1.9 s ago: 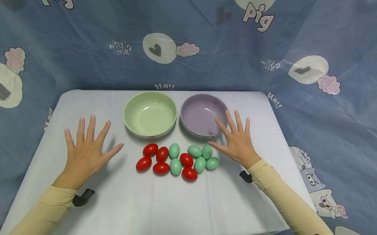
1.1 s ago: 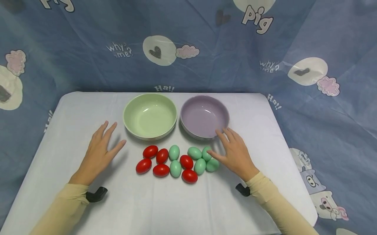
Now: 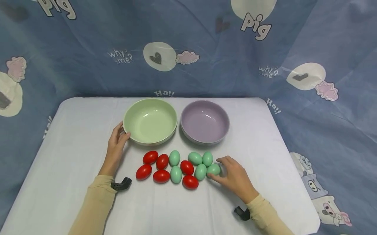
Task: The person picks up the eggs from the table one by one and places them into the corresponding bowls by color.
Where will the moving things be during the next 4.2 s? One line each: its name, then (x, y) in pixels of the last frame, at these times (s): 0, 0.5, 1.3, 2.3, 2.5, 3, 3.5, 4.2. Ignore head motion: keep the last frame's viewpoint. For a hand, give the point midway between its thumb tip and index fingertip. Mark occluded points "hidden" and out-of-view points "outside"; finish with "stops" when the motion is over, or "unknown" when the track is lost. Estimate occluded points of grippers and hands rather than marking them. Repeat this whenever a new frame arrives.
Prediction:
mint green egg: (214, 170) (214, 170) (214, 169) (201, 152) (196, 148) (181, 138) (167, 129) (154, 123)
right hand: (206, 168) (206, 171) (207, 169) (194, 153) (189, 149) (175, 139) (160, 129) (147, 123)

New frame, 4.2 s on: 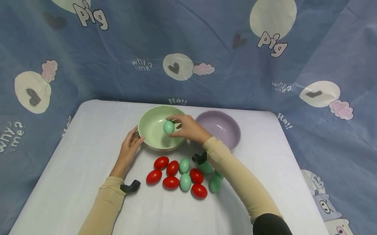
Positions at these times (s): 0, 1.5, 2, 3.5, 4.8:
mint green egg: (169, 128) (140, 132) (140, 137) (160, 137) (160, 137)
right hand: (162, 127) (143, 131) (142, 136) (151, 130) (171, 142)

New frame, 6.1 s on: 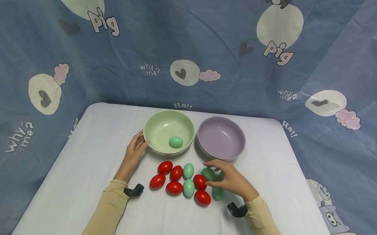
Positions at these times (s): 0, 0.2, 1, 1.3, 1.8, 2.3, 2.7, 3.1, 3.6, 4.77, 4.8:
mint green egg: (218, 192) (218, 192) (218, 192) (218, 191) (218, 191) (217, 191) (217, 189) (216, 181) (209, 171) (189, 147) (189, 146)
right hand: (199, 174) (201, 177) (207, 186) (209, 188) (209, 190) (209, 190) (209, 188) (207, 182) (201, 171) (181, 147) (180, 147)

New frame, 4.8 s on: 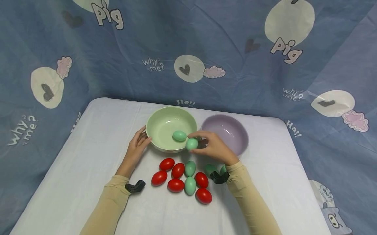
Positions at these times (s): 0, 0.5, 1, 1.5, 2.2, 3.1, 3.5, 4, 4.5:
mint green egg: (192, 144) (183, 139) (174, 135) (168, 132) (161, 132) (157, 137) (157, 136) (167, 143) (167, 143)
right hand: (183, 145) (175, 140) (165, 135) (159, 132) (153, 132) (151, 137) (151, 136) (153, 136) (161, 136)

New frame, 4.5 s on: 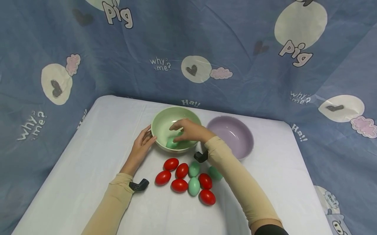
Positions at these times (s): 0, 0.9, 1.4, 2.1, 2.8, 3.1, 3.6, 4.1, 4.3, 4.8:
mint green egg: (194, 169) (194, 169) (194, 169) (194, 170) (193, 170) (194, 170) (194, 166) (194, 161) (194, 159) (194, 153)
right hand: (166, 136) (184, 148) (186, 161) (185, 170) (185, 170) (185, 169) (186, 166) (185, 161) (185, 159) (185, 154)

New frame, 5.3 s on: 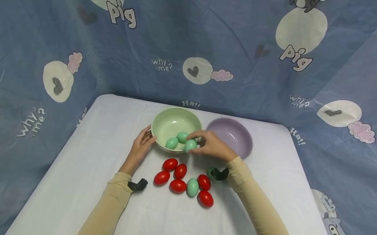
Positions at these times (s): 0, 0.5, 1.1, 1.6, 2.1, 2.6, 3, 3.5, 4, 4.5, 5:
mint green egg: (190, 146) (185, 139) (176, 133) (172, 131) (169, 131) (166, 132) stops
right hand: (182, 146) (176, 139) (167, 133) (163, 130) (160, 130) (158, 132) (158, 134) (159, 132) (162, 130) (167, 136) (171, 145)

